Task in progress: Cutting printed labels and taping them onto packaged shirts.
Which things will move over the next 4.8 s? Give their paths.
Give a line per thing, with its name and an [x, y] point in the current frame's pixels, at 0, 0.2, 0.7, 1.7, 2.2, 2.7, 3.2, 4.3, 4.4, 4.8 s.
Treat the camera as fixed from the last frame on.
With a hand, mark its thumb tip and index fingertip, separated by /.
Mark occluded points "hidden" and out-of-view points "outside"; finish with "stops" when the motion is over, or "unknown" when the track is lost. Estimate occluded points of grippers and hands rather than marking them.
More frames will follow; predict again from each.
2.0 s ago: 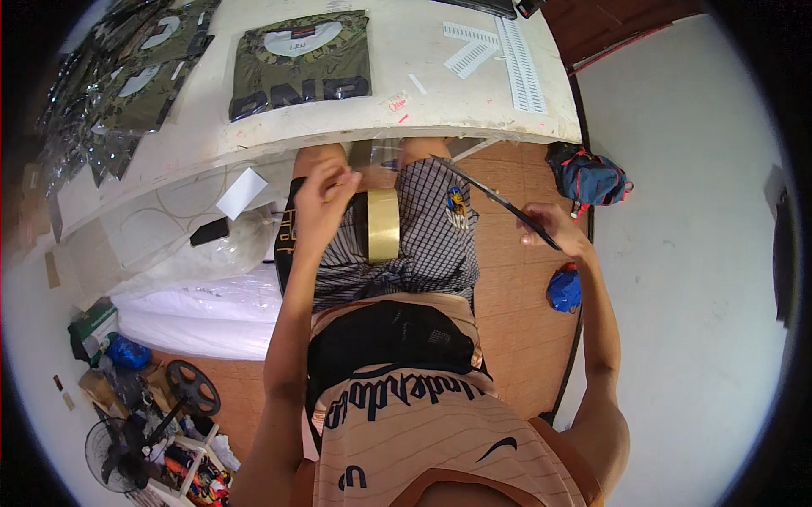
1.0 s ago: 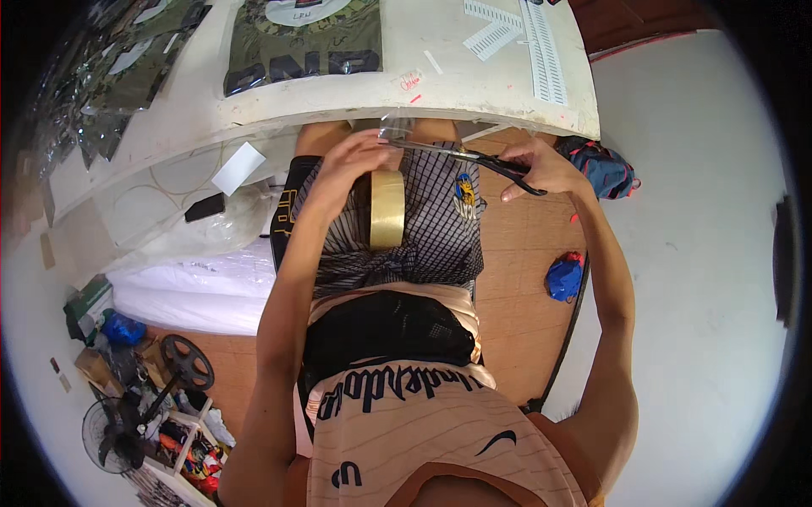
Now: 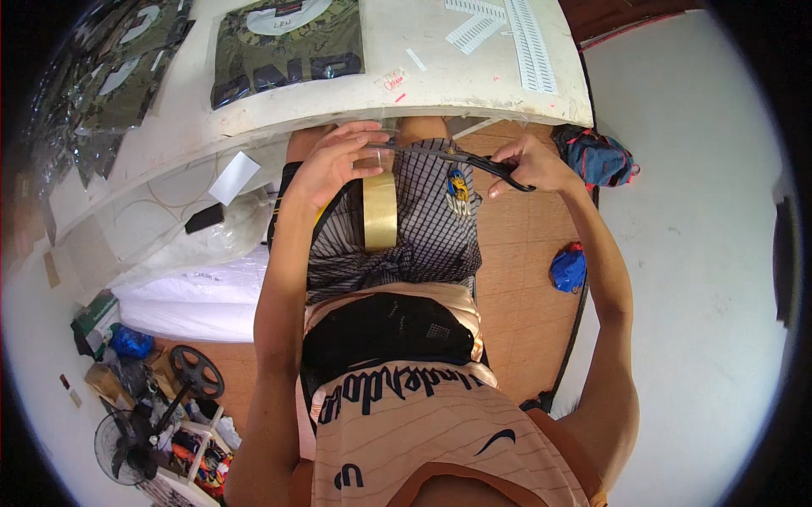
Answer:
large black scissors: [455, 155] [457, 157] [465, 173] [491, 182] [507, 92] [442, 51] [430, 40] stops
small white label: [416, 60] [416, 60] [416, 60] [416, 60] [416, 60] [416, 60] hidden [278, 63] [284, 63] [274, 63]
left hand: [362, 135]/[380, 127] [362, 134]/[380, 128] [373, 153]/[380, 123] [342, 160]/[317, 99] [321, 167]/[297, 125] [319, 155]/[317, 138] [343, 122]/[344, 119] [282, 135]/[283, 132] stops
right hand: [491, 196]/[495, 177] [492, 197]/[499, 181] [499, 217]/[504, 198] [515, 230]/[522, 215] [509, 149]/[526, 138] [453, 99]/[465, 88] [401, 103]/[426, 67] [289, 63]/[292, 56] [294, 57]/[296, 51] [311, 61]/[283, 61]

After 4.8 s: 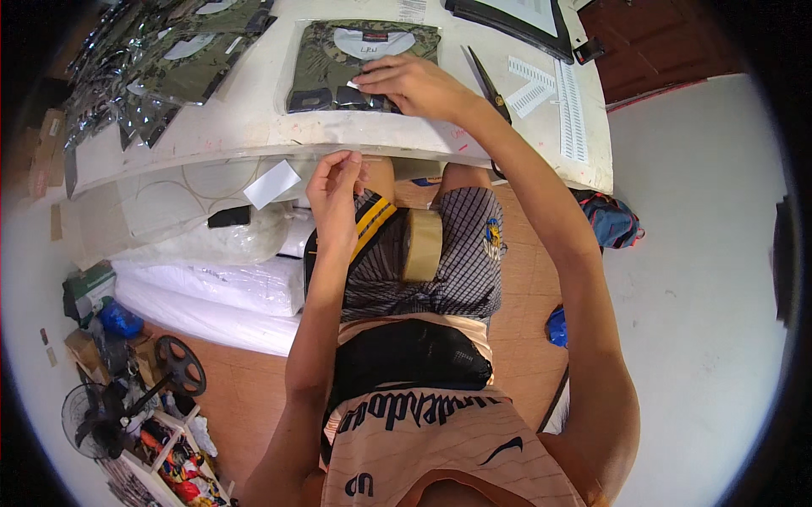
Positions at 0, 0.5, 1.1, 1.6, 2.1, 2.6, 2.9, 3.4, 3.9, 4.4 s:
piece of clear tape: hidden hidden hidden [337, 105] [325, 100] [335, 94] [353, 90] [358, 87] [356, 87] hidden
left hand: [356, 157]/[355, 154] [327, 128]/[327, 128] [337, 122]/[337, 122] [337, 116]/[337, 116] [330, 113]/[330, 113] [340, 107]/[339, 107] [356, 102]/[353, 102] [357, 97]/[324, 106] [358, 93]/[327, 106] [329, 89]/[319, 83]
right hand: [386, 92]/[361, 85] [384, 119]/[376, 77] [384, 137]/[366, 93] [388, 132]/[370, 92] [382, 125]/[369, 91] [372, 87]/[372, 76] [361, 84]/[358, 79] [364, 81]/[365, 75] [362, 80]/[366, 75] [354, 101]/[351, 70]

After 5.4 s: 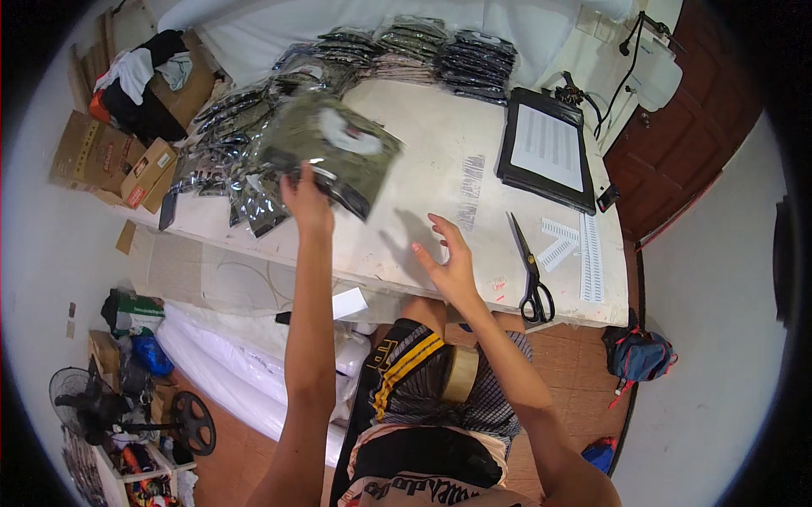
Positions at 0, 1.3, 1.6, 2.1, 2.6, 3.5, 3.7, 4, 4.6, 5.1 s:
bagged green camouflage shirt: [332, 150] [315, 76] [314, 76] [319, 74] [336, 75] [412, 111] [421, 107] [439, 101] [464, 82] [471, 83]
stack of bagged green shirts: [302, 84] [308, 88] [306, 89] [313, 88] [331, 91] [410, 135] [421, 132] [441, 125] [460, 103] [434, 103]
left hand: [306, 166]/[298, 163] [327, 77]/[316, 118] [323, 81]/[322, 104] [331, 89]/[336, 97] [351, 95]/[343, 108] [376, 107]/[365, 121] [386, 99]/[379, 111] [405, 86]/[405, 96] [429, 137]/[407, 114] [463, 215]/[460, 201]
right hand: [415, 246]/[430, 217] [396, 144]/[406, 128] [394, 146]/[405, 129] [395, 146]/[407, 129] [393, 144]/[409, 125] [427, 124]/[435, 147] [430, 118]/[438, 148] [443, 107]/[454, 143] [448, 91]/[458, 126] [523, 308]/[537, 291]

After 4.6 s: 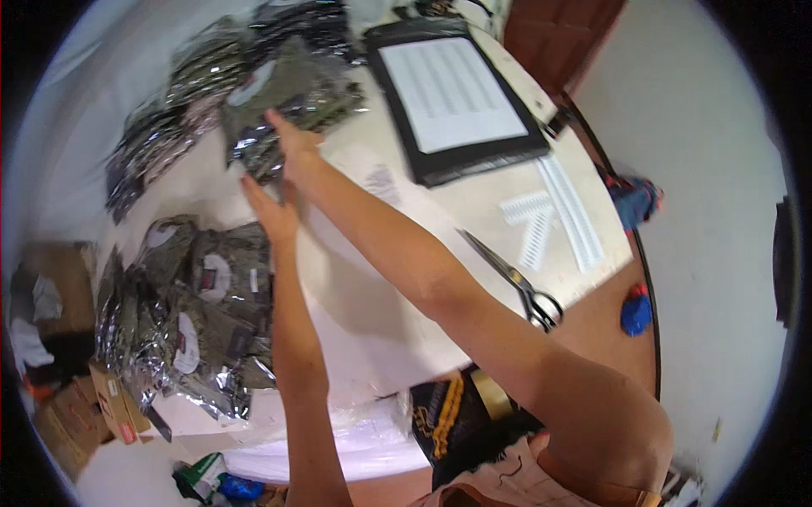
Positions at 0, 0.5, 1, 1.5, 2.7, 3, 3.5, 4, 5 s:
large black scissors: [515, 276] [483, 270] [470, 271] [464, 270] [474, 343] [471, 352] [475, 354] [475, 357] [476, 362]
bagged green camouflage shirt: [277, 96] [284, 112] [284, 112] [284, 112] hidden hidden hidden hidden hidden
stack of bagged green shirts: [291, 109] [264, 132] [264, 132] [264, 132] [264, 132] hidden hidden hidden hidden
short strip of printed labels: [524, 207] [524, 207] [503, 203] [486, 198] [403, 368] [412, 368] [420, 373] stops
left hand: [287, 187]/[245, 181] [390, 265]/[376, 252] [485, 214]/[475, 189] [478, 210]/[470, 197] [416, 355]/[404, 347] [430, 354]/[419, 345] [440, 358]/[430, 349] stops
right hand: [266, 123]/[308, 145] [514, 319]/[519, 294] [518, 324]/[516, 300] [513, 319]/[511, 298] [498, 399]/[497, 391] [495, 415]/[499, 400] [491, 420]/[500, 401] [488, 418]/[500, 402] [485, 412]/[498, 402]

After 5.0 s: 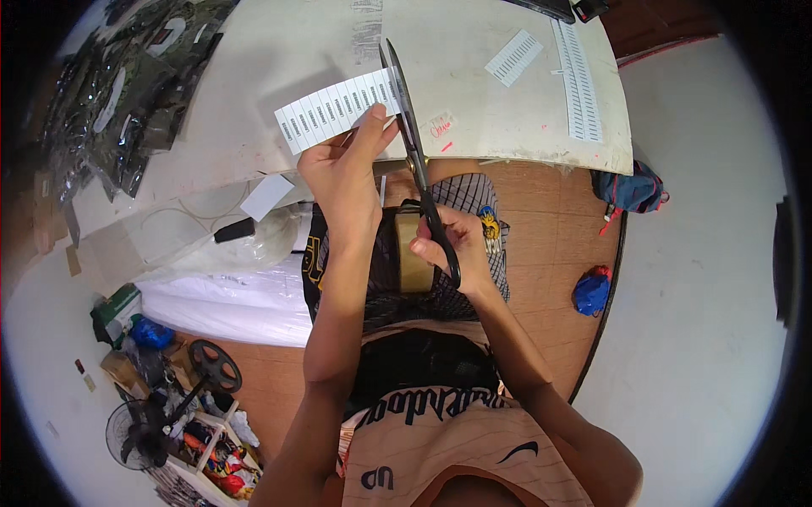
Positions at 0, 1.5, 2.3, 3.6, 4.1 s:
large black scissors: [417, 171] [424, 151] [480, 83] [475, 69] [475, 69]
short strip of printed labels: [337, 110] [328, 106] [317, 63] stops
left hand: [377, 112]/[370, 101] [356, 104]/[353, 98] [378, 96]/[372, 84] [419, 259]/[394, 226] [413, 254]/[394, 224]
right hand: [402, 246]/[424, 243] [410, 219]/[427, 229] [480, 136]/[498, 133] [433, 198]/[434, 192] [439, 250]/[434, 241]

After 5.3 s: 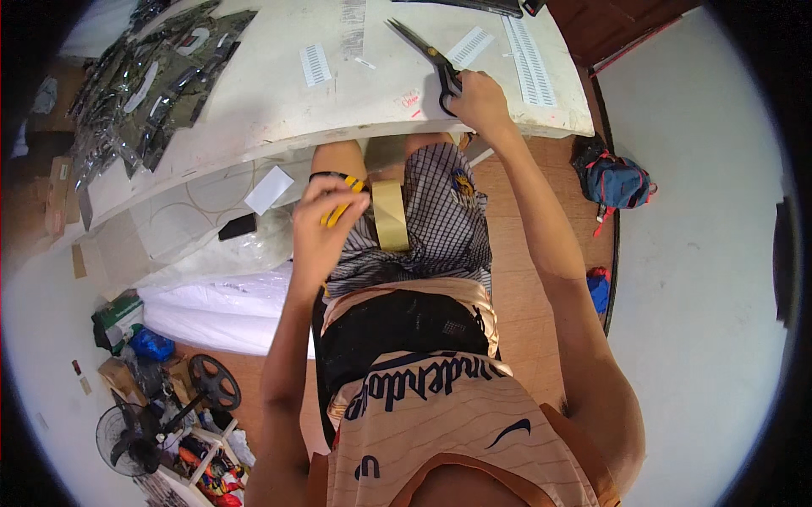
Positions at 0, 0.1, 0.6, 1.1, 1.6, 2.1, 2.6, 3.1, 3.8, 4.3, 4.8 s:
large black scissors: [435, 58] [433, 61] [507, 139] [459, 170] [497, 224] [488, 199] [398, 237] [369, 198] [404, 168] [428, 196] [472, 176]
roll of clear packing tape: [390, 217] [389, 214] [387, 204] [386, 205] [388, 215] [388, 210] [388, 202] [369, 170] [377, 189] [389, 223] [390, 223]
left hand: [363, 207]/[363, 198] [368, 181]/[368, 172] [374, 145]/[373, 139] [374, 140]/[375, 136] [389, 261]/[394, 252] [370, 148]/[374, 141] [366, 137]/[368, 131] [356, 144]/[358, 136] [333, 137]/[337, 130] [362, 142]/[364, 139] [367, 144]/[372, 138]
right hand: [454, 94]/[461, 81] [456, 98]/[465, 88] [517, 184]/[531, 176] [495, 228]/[502, 188] [526, 273]/[524, 226] [515, 255]/[518, 211] [438, 253]/[437, 237] [391, 224]/[405, 217] [380, 213]/[397, 201] [402, 234]/[415, 233] [490, 229]/[505, 201]

